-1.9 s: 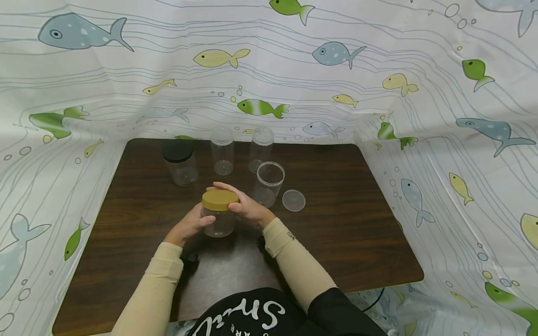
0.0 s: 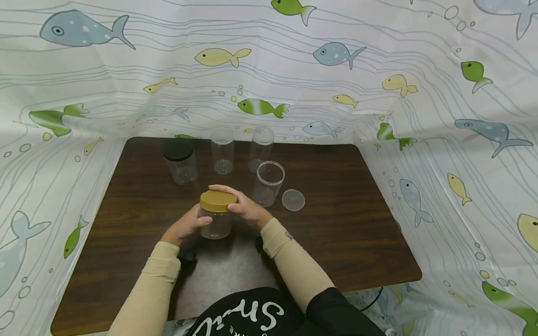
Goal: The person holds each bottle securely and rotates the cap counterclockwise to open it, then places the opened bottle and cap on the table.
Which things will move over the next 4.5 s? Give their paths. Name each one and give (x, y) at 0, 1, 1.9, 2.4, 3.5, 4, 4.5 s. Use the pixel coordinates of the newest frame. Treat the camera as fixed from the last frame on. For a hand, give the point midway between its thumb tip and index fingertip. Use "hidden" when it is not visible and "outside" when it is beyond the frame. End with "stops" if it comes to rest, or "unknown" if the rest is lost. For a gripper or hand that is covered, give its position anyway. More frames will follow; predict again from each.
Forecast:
yellow screw lid: (219, 201) (222, 186) (219, 194) (218, 187) (218, 190) (217, 194) (214, 197)
short clear plastic jar: hidden (215, 200) (218, 215) (212, 199) (211, 204) (215, 214) (214, 218)

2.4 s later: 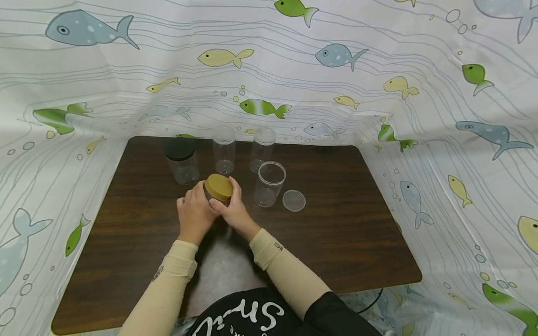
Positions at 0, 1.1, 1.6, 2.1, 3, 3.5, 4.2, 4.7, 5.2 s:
short clear plastic jar: (214, 199) (213, 204) (216, 213) (215, 218) (215, 200) (213, 205) (217, 210) (217, 201) (217, 207)
left hand: (206, 194) (212, 198) (213, 205) (212, 204) (207, 195) (209, 198) (212, 200) (209, 196) (213, 199)

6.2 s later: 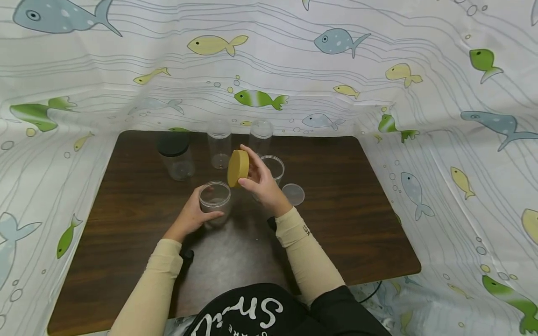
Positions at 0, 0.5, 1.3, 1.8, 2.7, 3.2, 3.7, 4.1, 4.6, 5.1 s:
yellow screw lid: (238, 168) (286, 146) (298, 160) (289, 168) (288, 168) (292, 172) stops
short clear plastic jar: (216, 205) (216, 201) (216, 196) (216, 195) (215, 195) (214, 195) (214, 195) (216, 193) (220, 189) (226, 185)
tall clear jar with translucent lid: (260, 141) (260, 141) (260, 141) (260, 141) (260, 141) (258, 142) (256, 142) (264, 144) (294, 142) (323, 163)
left hand: (210, 200) (209, 199) (210, 197) (210, 197) (209, 197) (210, 197) (209, 198) (210, 197) (214, 193) (220, 188)
right hand: (236, 160) (285, 141) (294, 158) (285, 167) (282, 162) (264, 142) (255, 142) (261, 143) (289, 141) (313, 164)

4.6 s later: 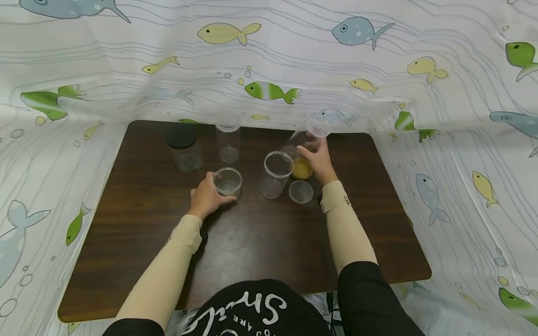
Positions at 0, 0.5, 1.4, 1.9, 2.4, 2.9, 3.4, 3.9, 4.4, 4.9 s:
short clear plastic jar: (228, 184) (234, 181) (238, 181) stops
tall clear jar with translucent lid: (306, 140) (333, 163) (287, 183) (253, 202) (247, 199) (244, 196) (241, 196) (239, 190) stops
left hand: (222, 188) (227, 183) (229, 166) (248, 184) (244, 184) (238, 181) (231, 181) (230, 176) (227, 176) (227, 172)
right hand: (301, 137) (324, 162) (283, 180) (246, 201) (240, 199) (240, 199) (238, 204) (237, 198) stops

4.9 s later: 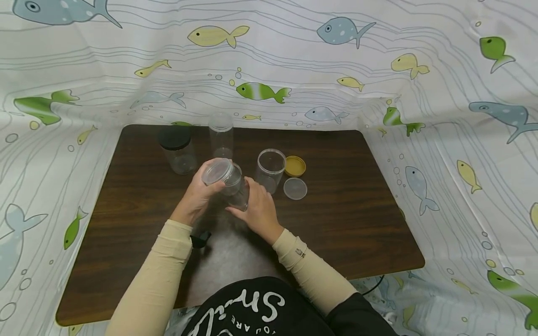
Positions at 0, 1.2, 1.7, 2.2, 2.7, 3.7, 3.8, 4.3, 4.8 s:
tall clear jar with translucent lid: (231, 188) (233, 189) (231, 203) (234, 189) (237, 188) (233, 188) (233, 188) (235, 187) (231, 207)
left hand: (220, 170) (219, 169) (213, 181) (222, 173) (221, 171) (222, 170) (222, 167) (216, 165) (217, 182)
right hand: (231, 195) (233, 198) (228, 210) (232, 198) (234, 197) (231, 200) (231, 199) (230, 198) (225, 213)

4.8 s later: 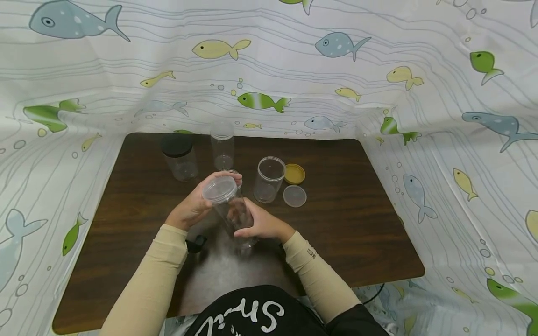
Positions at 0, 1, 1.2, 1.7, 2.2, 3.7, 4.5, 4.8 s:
tall clear jar with translucent lid: (232, 212) (238, 200) (236, 205) (236, 215) (235, 219) (237, 220) (239, 208) (242, 213)
left hand: (218, 188) (218, 176) (215, 178) (217, 191) (222, 194) (223, 201) (226, 190) unknown
right hand: (225, 218) (233, 209) (232, 214) (230, 224) (228, 227) (228, 229) (236, 218) (234, 224)

